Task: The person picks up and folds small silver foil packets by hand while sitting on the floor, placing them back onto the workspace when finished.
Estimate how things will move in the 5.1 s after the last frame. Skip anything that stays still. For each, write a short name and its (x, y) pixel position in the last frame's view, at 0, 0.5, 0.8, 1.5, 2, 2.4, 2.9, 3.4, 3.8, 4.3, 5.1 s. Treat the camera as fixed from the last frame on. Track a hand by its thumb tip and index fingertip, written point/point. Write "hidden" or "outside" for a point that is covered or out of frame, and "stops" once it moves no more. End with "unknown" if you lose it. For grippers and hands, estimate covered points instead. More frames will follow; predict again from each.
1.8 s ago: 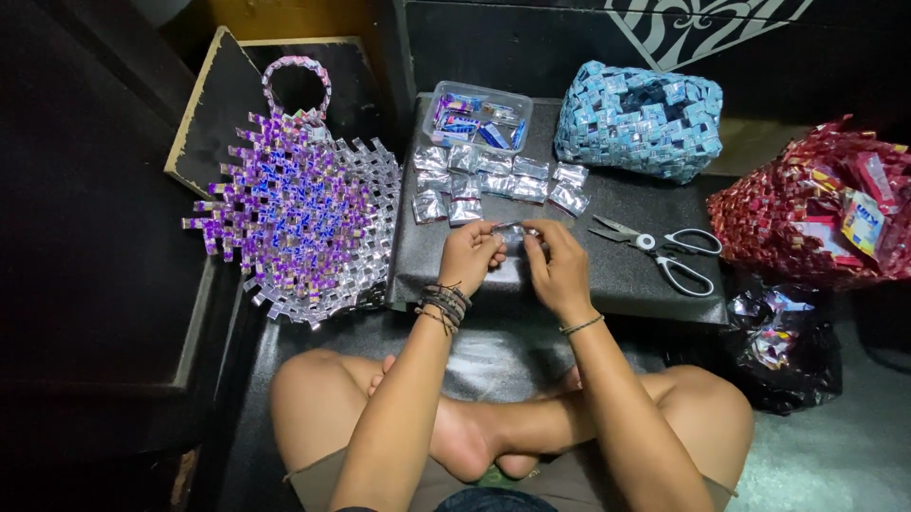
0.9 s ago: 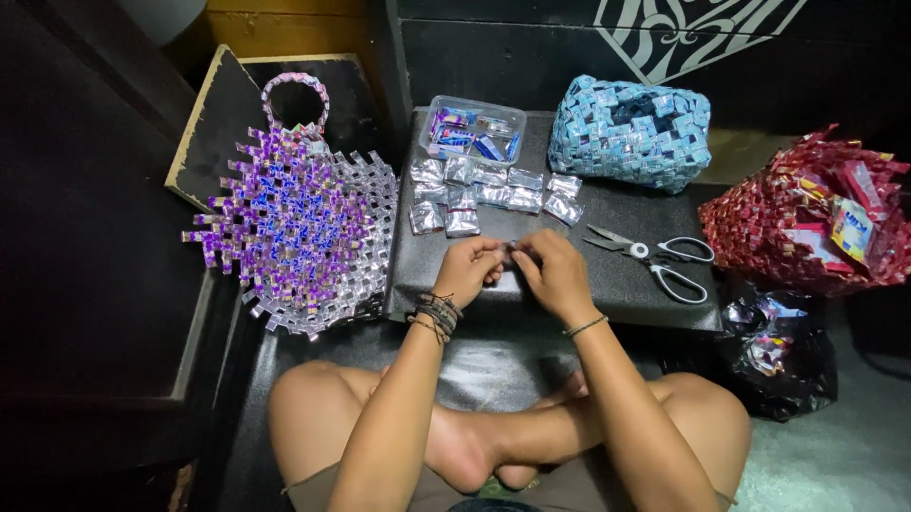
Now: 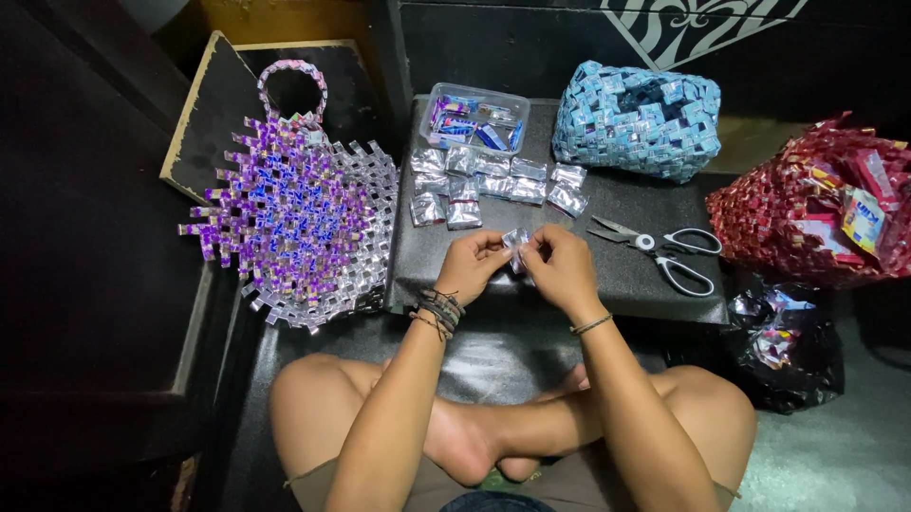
small silver foil packet: (515, 247) (517, 246) (519, 246) (501, 259) (526, 277) (526, 276) (534, 289) (534, 335) (529, 368) (529, 327) (524, 262)
left hand: (511, 254)/(510, 238) (504, 249)/(505, 246) (501, 249)/(506, 245) (487, 250)/(490, 235) (512, 264)/(517, 268) (504, 268)/(512, 266) (515, 276)/(523, 277) (536, 339)/(523, 329) (522, 394)/(500, 356) (519, 318)/(494, 326) (521, 266)/(515, 251)
right hand: (524, 250)/(531, 255) (531, 246)/(529, 248) (536, 240)/(532, 246) (514, 285)/(510, 273) (532, 281)/(546, 254) (543, 276)/(544, 263) (549, 286)/(547, 276) (538, 338)/(548, 337) (559, 391)/(581, 376) (550, 328)/(563, 340) (540, 259)/(555, 248)

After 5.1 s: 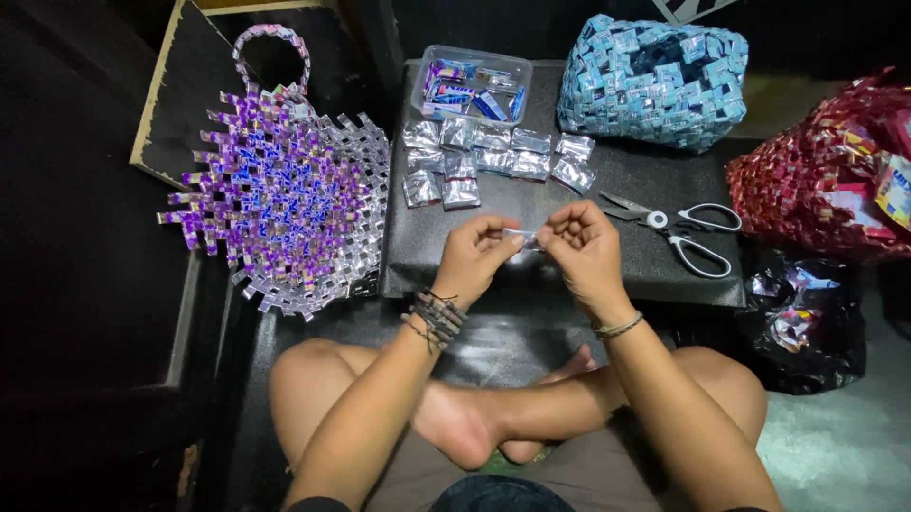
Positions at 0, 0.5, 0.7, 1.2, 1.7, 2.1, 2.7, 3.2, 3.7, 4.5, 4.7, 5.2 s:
small silver foil packet: (524, 238) (515, 222) (515, 222) (512, 228) (514, 227) (512, 232) (504, 231) (501, 221) (510, 220) (509, 229) (509, 237) (505, 238)
left hand: (520, 242)/(514, 225) (509, 225)/(511, 223) (507, 223)/(509, 223) (494, 223)/(499, 222) (510, 228)/(507, 225) (507, 229)/(506, 226) (489, 233)/(489, 231) (496, 225)/(484, 214) (505, 228)/(500, 233) (488, 227)/(493, 219) (487, 230)/(494, 224) (483, 233)/(490, 228)
right hand: (540, 234)/(557, 221) (520, 222)/(520, 221) (524, 221)/(521, 223) (528, 220)/(521, 223) (531, 219)/(523, 224) (519, 223)/(519, 224) (520, 222)/(519, 222) (519, 229)/(522, 220) (515, 227)/(516, 217) (525, 230)/(522, 220) (527, 234)/(523, 225) (528, 236)/(521, 231)

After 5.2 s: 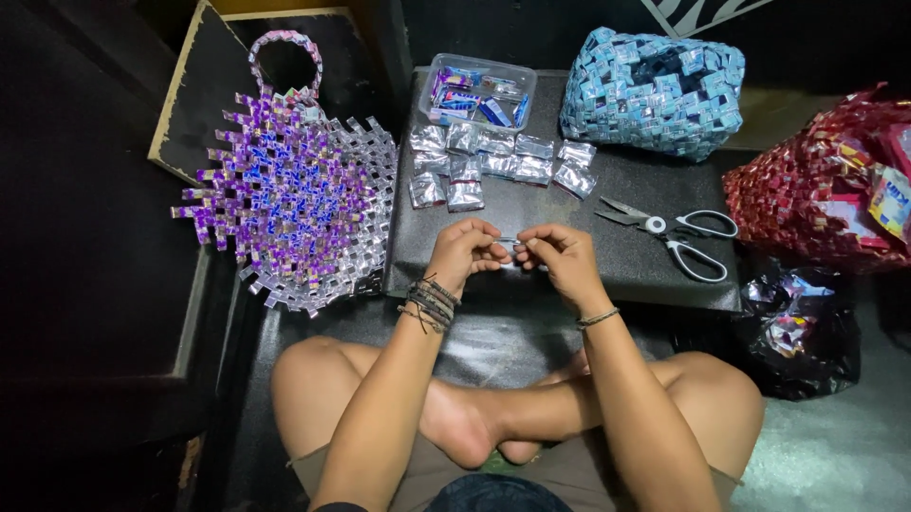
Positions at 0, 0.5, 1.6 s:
left hand: (486, 237)/(493, 233) (506, 241)/(510, 232) (489, 249)/(503, 243)

